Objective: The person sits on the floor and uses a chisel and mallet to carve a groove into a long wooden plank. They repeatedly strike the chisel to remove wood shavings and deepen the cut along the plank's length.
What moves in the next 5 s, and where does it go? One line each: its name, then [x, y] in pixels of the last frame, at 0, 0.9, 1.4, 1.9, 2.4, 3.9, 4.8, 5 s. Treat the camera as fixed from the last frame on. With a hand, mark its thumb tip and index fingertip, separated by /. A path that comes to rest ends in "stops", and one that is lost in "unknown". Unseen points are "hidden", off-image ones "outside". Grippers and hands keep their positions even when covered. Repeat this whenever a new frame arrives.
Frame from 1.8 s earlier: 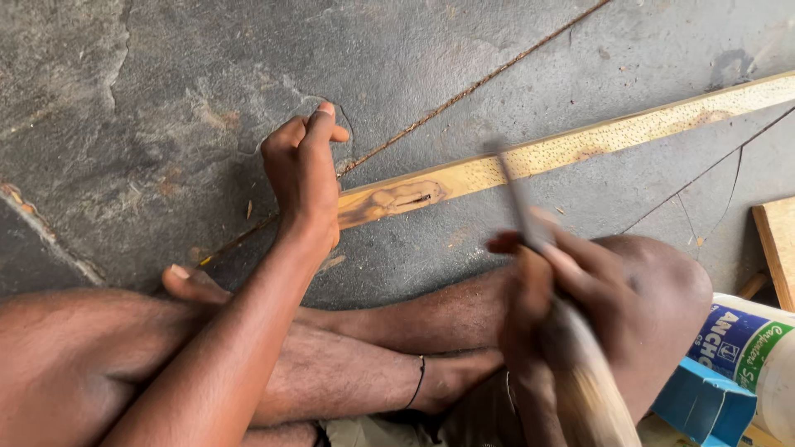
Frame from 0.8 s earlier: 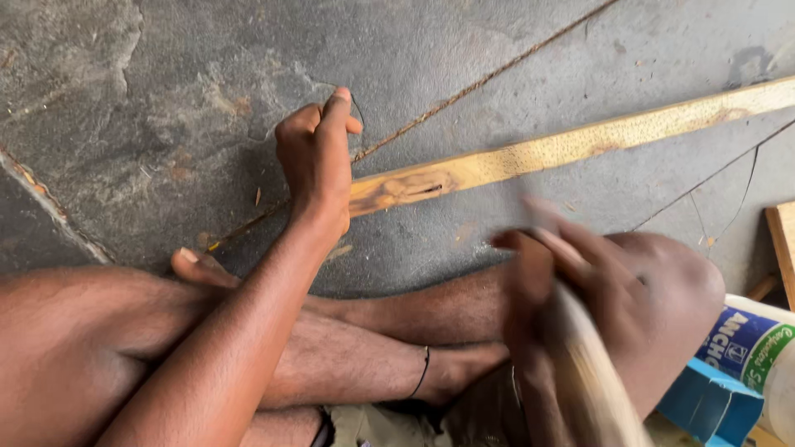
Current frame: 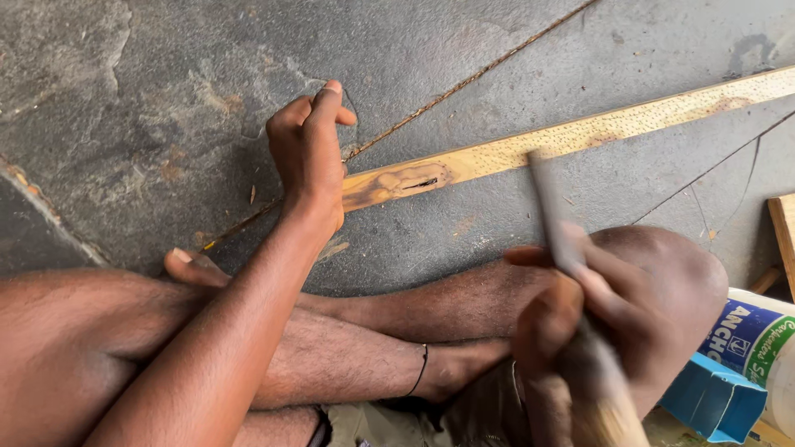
wooden-handled chisel: [589, 358] [531, 301] [546, 303] [582, 322] [573, 323] [576, 299] [592, 351] [553, 297]
right hand: [496, 237]/[515, 232] [505, 235]/[518, 233] [505, 225]/[518, 230] [517, 229]/[537, 225] [503, 228]/[510, 218] [501, 218]/[517, 219] [535, 248]/[555, 239] [515, 225]/[530, 228]

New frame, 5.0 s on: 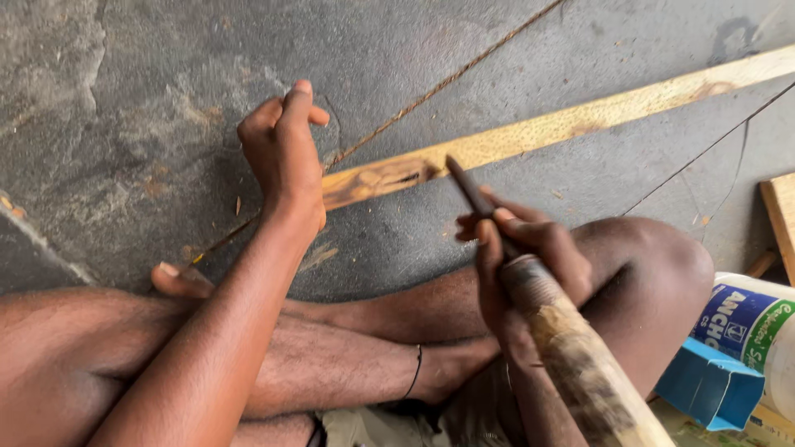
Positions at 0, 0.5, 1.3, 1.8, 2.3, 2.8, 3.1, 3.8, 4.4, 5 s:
wooden-handled chisel: [534, 292] [596, 331] [579, 317] [537, 268] [541, 268] [570, 289] [554, 277] [537, 291] [545, 282] [556, 276]
right hand: [494, 222]/[509, 225] [531, 239]/[544, 243] [530, 215]/[546, 201] [496, 195]/[515, 196] [496, 196]/[508, 198] [520, 212]/[521, 203] [514, 208]/[528, 205] [504, 215]/[514, 211] [512, 214]/[524, 212] [509, 208]/[519, 208]

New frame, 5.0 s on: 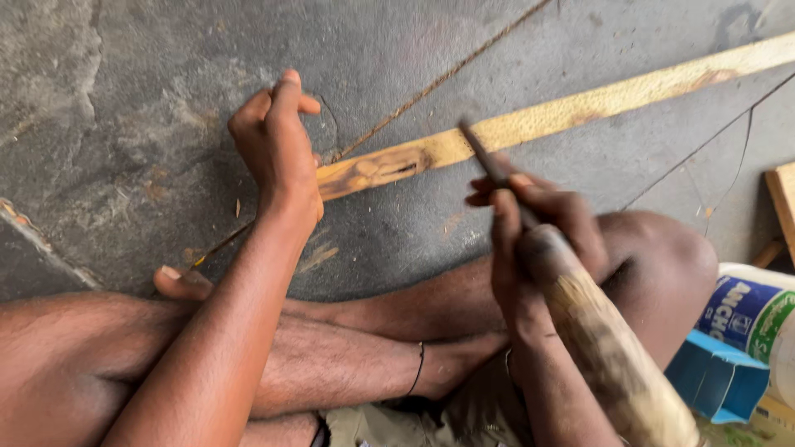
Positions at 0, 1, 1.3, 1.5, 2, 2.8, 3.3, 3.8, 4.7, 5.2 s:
wooden-handled chisel: [553, 263] [539, 261] [559, 299] [532, 271] [582, 261] [632, 242] [655, 261] [626, 266] [568, 344] [545, 326]
long wooden plank: [556, 114] [559, 110] [552, 114] [556, 117] [547, 107] [616, 96] [600, 112] [573, 127] [536, 139] [534, 129]
left hand: [287, 76]/[310, 120] [295, 74]/[315, 117] [292, 75]/[314, 118] [290, 73]/[312, 115] [316, 79]/[320, 108] [358, 201]/[337, 177] [328, 215]/[299, 165] [368, 214]/[345, 180] [290, 118]/[323, 158] [285, 116]/[320, 155]
right hand: [504, 197]/[514, 196] [496, 203]/[512, 201] [497, 206]/[511, 204] [481, 197]/[498, 196] [527, 195]/[542, 196] [588, 184]/[625, 156] [593, 203]/[615, 193] [557, 205]/[590, 208] [439, 227]/[455, 236] [443, 238]/[458, 244]

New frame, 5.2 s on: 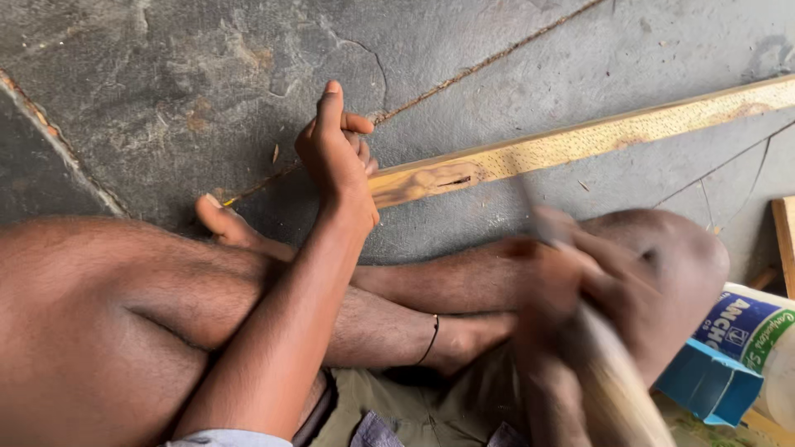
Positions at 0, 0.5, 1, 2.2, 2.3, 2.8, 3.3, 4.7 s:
wooden-handled chisel: [591, 338] [530, 307] [524, 301] [538, 302] [568, 322] [575, 337] [532, 300] [653, 189]
long wooden plank: [584, 139] [585, 144] [585, 152] [584, 149] [582, 142] [590, 140] [590, 143] [578, 88]
left hand: [329, 93]/[359, 139] [325, 98]/[354, 141] [316, 100]/[354, 149] [308, 97]/[344, 143] [306, 97]/[343, 142] [308, 93]/[345, 139] [307, 93]/[344, 139] [398, 191]/[367, 144]
right hand: [490, 237]/[505, 246] [488, 239]/[499, 244] [485, 224]/[496, 232] [493, 223]/[508, 226] [515, 239]/[527, 231] [513, 246]/[525, 247] [481, 216]/[496, 216] [626, 143]/[619, 158]

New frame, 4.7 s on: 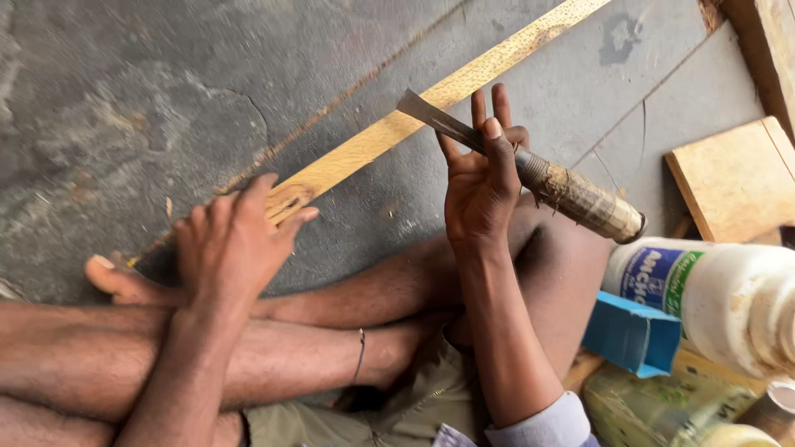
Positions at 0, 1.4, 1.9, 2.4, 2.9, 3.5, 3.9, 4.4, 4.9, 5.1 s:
wooden-handled chisel: [529, 168] [403, 268] [391, 282] [415, 300] [414, 303] [378, 279] [375, 273] [393, 273] [444, 307] [390, 282]
long wooden plank: [452, 89] [430, 106] [429, 107] [421, 100] [424, 102] [428, 108] [425, 104] [424, 97] [424, 100] [427, 104]
left hand: [309, 219]/[269, 179] [282, 230]/[268, 209] [273, 232]/[268, 216] [271, 229]/[268, 217] [277, 230]/[272, 215] [277, 235]/[275, 207] [273, 234]/[271, 217] stops
right hand: [496, 131]/[496, 146] [338, 217]/[351, 214] [342, 236]/[348, 237] [359, 238]/[370, 244] [361, 234]/[363, 231] [321, 219]/[337, 221] [313, 214]/[330, 221] [327, 222]/[345, 214] [375, 223]/[386, 211] [334, 221]/[349, 223]

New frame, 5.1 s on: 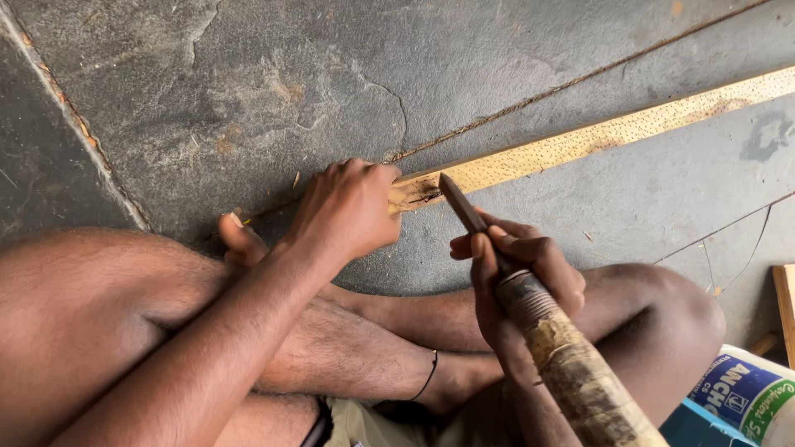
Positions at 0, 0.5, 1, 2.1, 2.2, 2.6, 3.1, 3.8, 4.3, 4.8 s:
wooden-handled chisel: [529, 304] [553, 311] [559, 319] [590, 340] [549, 285] [573, 320] [537, 305] [527, 304] [540, 303] [535, 293]
long wooden plank: [581, 142] [582, 132] [585, 136] [586, 136] [592, 131] [591, 132] [588, 133] [591, 130] [591, 127] [585, 123]
left hand: [383, 207]/[384, 194] [382, 206]/[383, 193] [384, 206]/[386, 189] [387, 198]/[387, 185] [387, 195]/[388, 180] [384, 199]/[383, 185] [383, 198]/[385, 184] [389, 196]/[386, 179] [391, 192]/[386, 175] [398, 195]/[396, 145]
right hand: [489, 229]/[504, 236] [505, 234]/[517, 240] [521, 236]/[531, 229] [557, 239]/[559, 228] [532, 232]/[537, 225] [521, 225]/[524, 217] [499, 226]/[513, 229] [489, 227]/[503, 230] [494, 227]/[511, 232] [492, 222]/[507, 224]

